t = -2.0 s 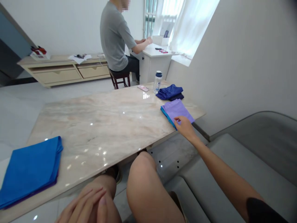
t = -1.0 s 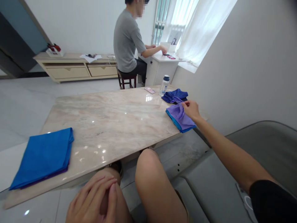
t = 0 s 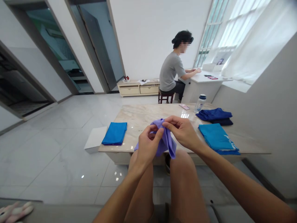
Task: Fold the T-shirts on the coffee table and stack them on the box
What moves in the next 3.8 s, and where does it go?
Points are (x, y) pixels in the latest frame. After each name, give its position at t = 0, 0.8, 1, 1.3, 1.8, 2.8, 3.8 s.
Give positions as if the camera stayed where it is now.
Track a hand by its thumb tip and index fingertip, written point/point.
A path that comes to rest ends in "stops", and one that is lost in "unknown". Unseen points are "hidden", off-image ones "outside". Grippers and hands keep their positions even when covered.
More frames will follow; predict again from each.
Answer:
lavender printed T-shirt: (162, 138) (156, 137) (153, 136) (153, 143) (146, 119) (152, 96) (158, 125)
left hand: (164, 128)/(161, 127) (139, 132)/(136, 136) (144, 132)/(140, 136) (146, 127)/(142, 131) (109, 86)/(104, 91) (119, 59)/(122, 60) (136, 138)/(138, 138)
right hand: (160, 122)/(161, 126) (194, 130)/(195, 135) (175, 139)/(175, 137) (157, 147)/(154, 143) (184, 108)/(180, 105) unknown

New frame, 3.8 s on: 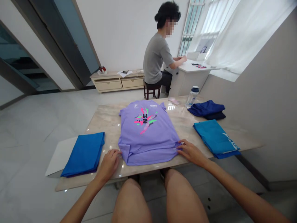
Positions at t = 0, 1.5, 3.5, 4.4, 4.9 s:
lavender printed T-shirt: (148, 131) (149, 141) (151, 150) (150, 148) (148, 148)
left hand: (119, 155)/(122, 153) (111, 191)/(110, 192) (121, 208)/(120, 211) (138, 146)/(137, 138) (137, 150)/(135, 141)
right hand: (178, 149)/(176, 148) (190, 171)/(192, 172) (197, 182)/(195, 181) (186, 131)/(189, 128) (186, 129)/(193, 131)

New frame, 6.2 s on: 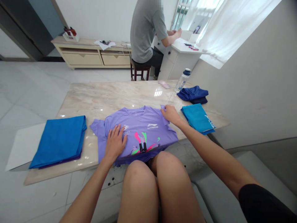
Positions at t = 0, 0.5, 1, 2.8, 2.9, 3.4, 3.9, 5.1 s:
lavender printed T-shirt: (138, 133) (140, 133) (146, 132) (144, 132) (144, 132) (147, 132) (146, 133) (145, 134)
left hand: (126, 135)/(124, 127) (126, 136)/(125, 127) (111, 129)/(102, 124) (109, 134)/(104, 137) (107, 133)/(103, 136) (133, 125)/(134, 123) (132, 133)/(133, 124) (123, 122)/(119, 121)
right hand: (160, 109)/(163, 111) (152, 128)/(150, 120) (160, 129)/(159, 120) (160, 128)/(158, 120) (160, 128)/(158, 120) (160, 128)/(159, 120) (160, 131)/(156, 122) (160, 115)/(162, 113)

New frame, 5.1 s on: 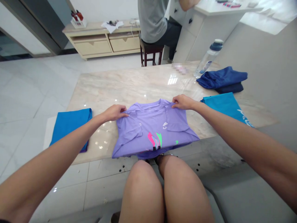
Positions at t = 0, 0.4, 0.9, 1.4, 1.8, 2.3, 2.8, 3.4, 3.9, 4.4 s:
lavender printed T-shirt: (153, 129) (145, 110) (146, 122) (145, 126) (145, 127) (147, 126) (146, 125) (147, 131) (144, 127) (145, 139)
left hand: (128, 116)/(124, 115) (109, 68)/(101, 71) (110, 116)/(112, 112) (113, 147)/(119, 145) (115, 153)/(119, 153) (116, 121)/(112, 126) (119, 138)/(120, 137) (179, 139)/(177, 136) (182, 141)/(183, 141) (181, 162)/(180, 163)
right hand: (172, 107)/(174, 105) (162, 55)/(170, 57) (179, 107)/(174, 104) (184, 135)/(178, 132) (183, 142)/(180, 142) (173, 107)/(175, 110) (179, 120)/(180, 114) (208, 119)/(202, 121) (195, 124)/(191, 126) (176, 117)/(178, 119)

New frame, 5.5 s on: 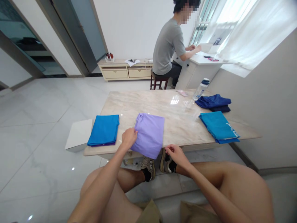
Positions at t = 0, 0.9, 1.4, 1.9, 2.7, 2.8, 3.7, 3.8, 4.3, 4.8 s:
lavender printed T-shirt: (149, 135) (146, 137) (144, 133) (146, 138) (144, 137) (143, 138) (153, 134) (156, 135) (125, 141) (129, 157)
left hand: (136, 131)/(134, 133) (126, 138)/(126, 141) (131, 130)/(128, 131) (137, 138)/(132, 140) (137, 137)/(134, 141) (137, 136)/(135, 139) (133, 120)/(125, 107) (132, 121)/(122, 106) (72, 121)/(66, 109) (94, 152)/(91, 155)
right hand: (166, 147)/(165, 150) (133, 123)/(135, 117) (133, 164)/(127, 161) (162, 160)/(158, 160) (155, 137)/(159, 141) (155, 137)/(158, 142) (176, 115)/(171, 109) (177, 115)/(171, 106) (171, 105)/(166, 102) (139, 129)/(146, 129)

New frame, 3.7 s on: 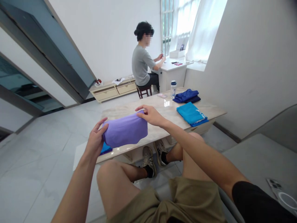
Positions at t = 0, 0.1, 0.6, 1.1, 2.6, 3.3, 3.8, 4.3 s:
lavender printed T-shirt: (126, 130) (126, 129) (104, 131) (117, 147) (100, 140) stops
left hand: (110, 124)/(107, 119) (106, 124)/(104, 118) (74, 129)/(70, 125) (91, 152)/(90, 155) (101, 169)/(104, 171) (143, 155)/(138, 144) (151, 157)/(150, 147) (146, 152)/(147, 143)
right hand: (137, 114)/(135, 112) (134, 114)/(132, 110) (119, 110)/(118, 109) (115, 128)/(122, 128) (127, 160)/(121, 155) (181, 149)/(185, 133) (179, 152)/(183, 136) (167, 153)/(167, 137)

